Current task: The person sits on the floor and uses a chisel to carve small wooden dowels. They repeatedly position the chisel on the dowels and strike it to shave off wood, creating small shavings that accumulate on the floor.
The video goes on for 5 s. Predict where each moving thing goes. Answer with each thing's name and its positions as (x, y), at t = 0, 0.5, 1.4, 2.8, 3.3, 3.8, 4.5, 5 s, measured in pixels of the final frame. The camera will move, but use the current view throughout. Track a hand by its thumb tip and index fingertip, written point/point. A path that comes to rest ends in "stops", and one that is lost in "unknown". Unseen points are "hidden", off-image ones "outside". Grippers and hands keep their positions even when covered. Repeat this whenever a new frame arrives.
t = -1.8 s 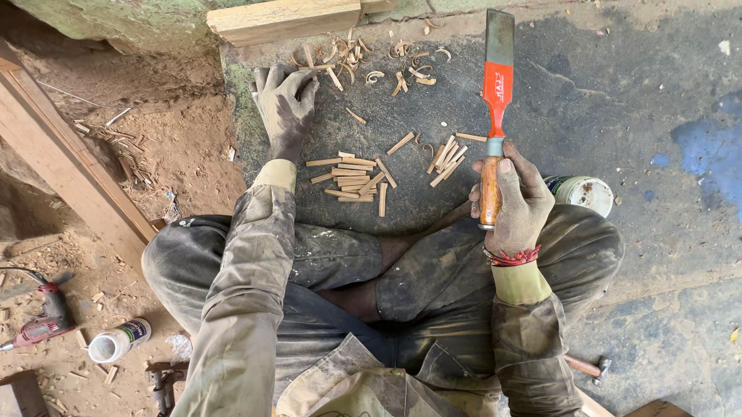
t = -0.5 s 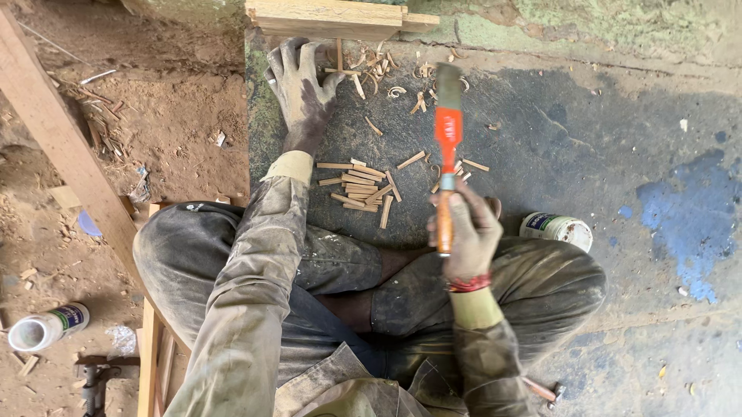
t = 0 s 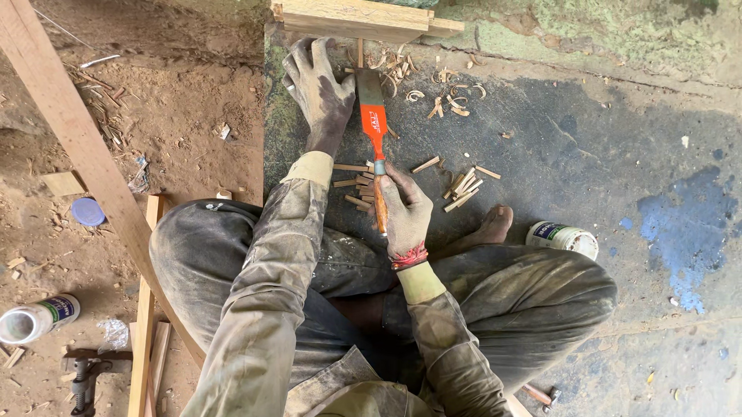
chisel with orange blade and wooden handle: (378, 151) (374, 149) (372, 133) (406, 153) (388, 158) (388, 159) (388, 152) (383, 137)
thin wooden stick: (349, 71) (350, 71) hidden (364, 77) (360, 76) (365, 77) (360, 75) (362, 65)
left hand: (351, 77)/(326, 41) (358, 74)/(325, 42) (354, 80)/(322, 48) (366, 82)/(357, 71) (365, 84)/(350, 58) (365, 75)/(339, 48) stops
right hand: (384, 180)/(382, 166) (382, 180)/(379, 168) (379, 169)/(378, 157) (415, 188)/(410, 174) (398, 190)/(395, 176) (396, 189)/(395, 175) (395, 183)/(393, 170) (391, 168)/(393, 155)

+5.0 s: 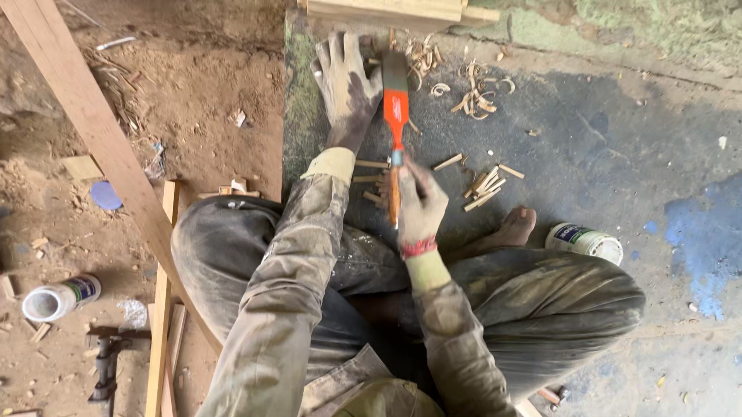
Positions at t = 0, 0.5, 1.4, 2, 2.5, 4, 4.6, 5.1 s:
chisel with orange blade and wooden handle: (397, 139) (447, 149) (404, 152) (404, 145) (407, 126) (581, 204) (563, 197) (547, 195)
small wooden dowel: hidden hidden hidden hidden hidden (437, 127) (394, 63) (394, 63)
thin wooden stick: (374, 61) (391, 75) (374, 70) (373, 67) (375, 69) (379, 75) (379, 75) (386, 76)
left hand: (379, 74)/(352, 47) (375, 74)/(371, 63) (384, 77)/(368, 49) (384, 73)/(360, 37) (384, 72)/(360, 38) (424, 135)/(419, 115) (355, 52)/(343, 41) (385, 83)/(376, 60)
right hand: (403, 172)/(406, 157) (456, 193)/(453, 174) (413, 185)/(409, 172) (411, 176)/(411, 161) (415, 158)/(413, 146) (579, 246)/(572, 219) (564, 239)/(557, 216) (551, 236)/(546, 213)

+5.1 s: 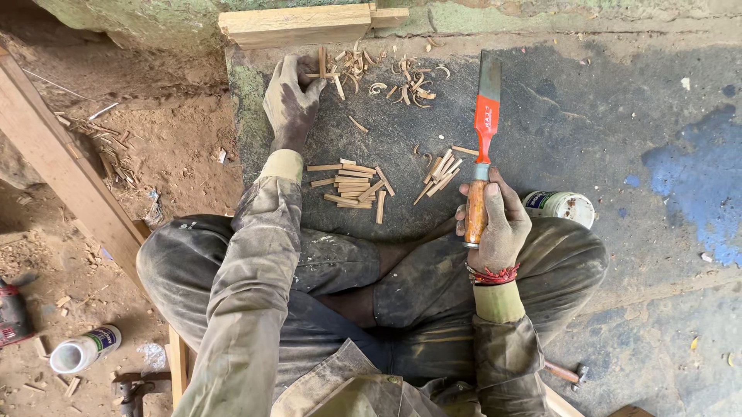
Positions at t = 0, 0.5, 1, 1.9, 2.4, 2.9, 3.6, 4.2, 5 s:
chisel with orange blade and wooden handle: (483, 149) (476, 153) (473, 152) (345, 145) (337, 136) (340, 131) (384, 143) (379, 145) (369, 148)
left hand: (323, 82)/(309, 64) (323, 77)/(314, 61) (325, 84)/(315, 78) (312, 84)/(300, 76) (313, 87)/(301, 80) (316, 87)/(303, 80) (316, 86)/(308, 80) (326, 84)/(318, 81) (322, 83)/(317, 74)
right hand: (495, 187)/(491, 169) (487, 189)/(484, 170) (484, 188)/(481, 169) (359, 171)/(355, 161) (351, 161)/(348, 151) (352, 156)/(351, 149) (400, 176)/(393, 162) (392, 175)/(387, 164) (384, 176)/(378, 165)

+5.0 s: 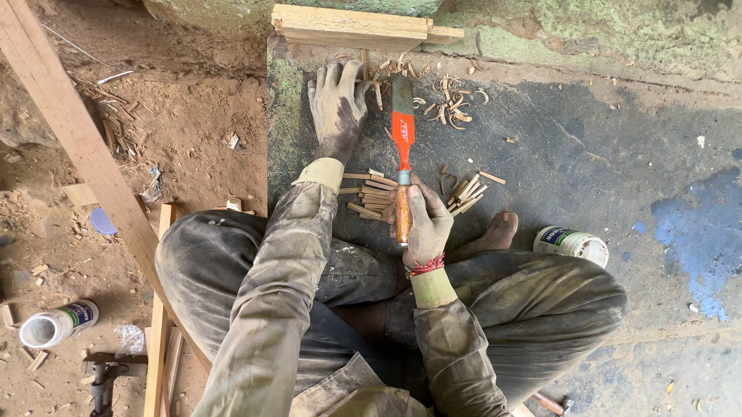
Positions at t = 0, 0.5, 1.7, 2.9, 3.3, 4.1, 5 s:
chisel with orange blade and wooden handle: (403, 159) (395, 159) (388, 146) (379, 136) (379, 130) (500, 180) (586, 187)
small wooden dowel: (365, 65) (365, 65) (365, 65) hidden hidden (405, 86) hidden
thin wooden stick: (364, 82) (359, 81) hidden hidden hidden hidden (380, 77)
left hand: (364, 83)/(360, 72) (361, 84)/(349, 71) (357, 89)/(347, 77) (353, 86)/(342, 78) (351, 74)/(331, 54) (389, 87)/(384, 79) (373, 153)/(377, 145)
right hand: (415, 191)/(409, 177) (407, 191)/(402, 177) (398, 172)/(394, 161) (388, 164)/(387, 154) (387, 155)/(384, 145) (506, 221)/(498, 199) (583, 229)/(579, 205)

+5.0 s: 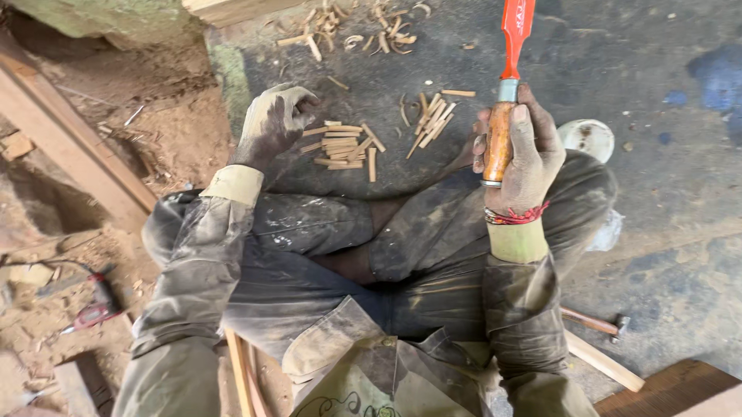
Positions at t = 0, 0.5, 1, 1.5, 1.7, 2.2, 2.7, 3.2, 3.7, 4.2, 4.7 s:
chisel with orange blade and wooden handle: (511, 64) (473, 70) (462, 74) (447, 77) (443, 79) (375, 102) (316, 113) (314, 106) (318, 95) (317, 107) (308, 85)
small wooden dowel: (332, 123) (309, 123) (280, 28) (293, 33) (293, 33) (293, 33) (293, 33) (293, 33) (293, 33) (293, 33) (283, 32)
thin wooden stick: (292, 41) (292, 41) (292, 41) (283, 41) (279, 43) (270, 45) (271, 47) (271, 47) (268, 55) (268, 49) (271, 49)
left hand: (311, 113)/(314, 105) (304, 120)/(301, 119) (280, 33)/(265, 29) (274, 42)/(268, 34) (296, 58)/(275, 43) (290, 51)/(269, 41) (285, 55)/(265, 42) (287, 55)/(267, 42) (282, 51)/(262, 50) (285, 56)/(263, 47) (286, 53)/(268, 41)
right hand: (520, 111)/(517, 88) (487, 112)/(483, 93) (476, 114)/(474, 97) (462, 114)/(460, 98) (458, 118)/(456, 102) (392, 136)/(391, 121) (329, 138)/(329, 128) (325, 132)/(326, 124) (330, 117)/(328, 109) (332, 131)/(331, 123) (323, 105)/(321, 97)

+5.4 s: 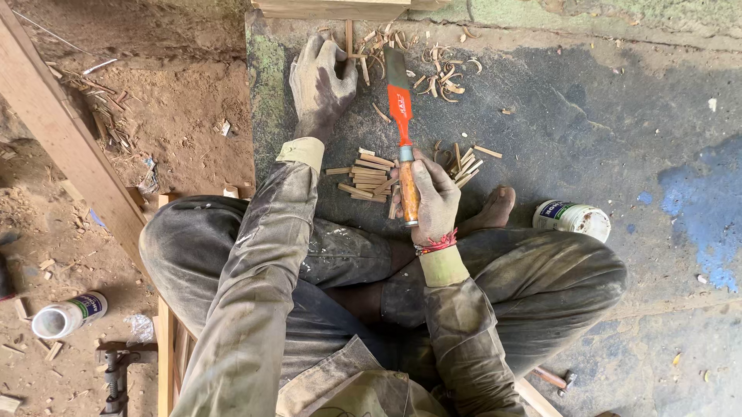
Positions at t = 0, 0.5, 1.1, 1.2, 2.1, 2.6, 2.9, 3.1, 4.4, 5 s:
chisel with orange blade and wooden handle: (403, 134) (382, 136) (376, 135) (373, 134) (380, 135) (378, 128) (370, 113) (372, 132) (395, 139) (399, 142)
right hand: (419, 166)/(411, 152) (395, 166)/(391, 153) (387, 165)/(383, 152) (382, 162)/(379, 151) (390, 171)/(390, 152) (385, 164)/(388, 146) (377, 155)/(381, 139) (378, 159)/(382, 143) (404, 179)/(404, 161) (406, 179)/(408, 161)

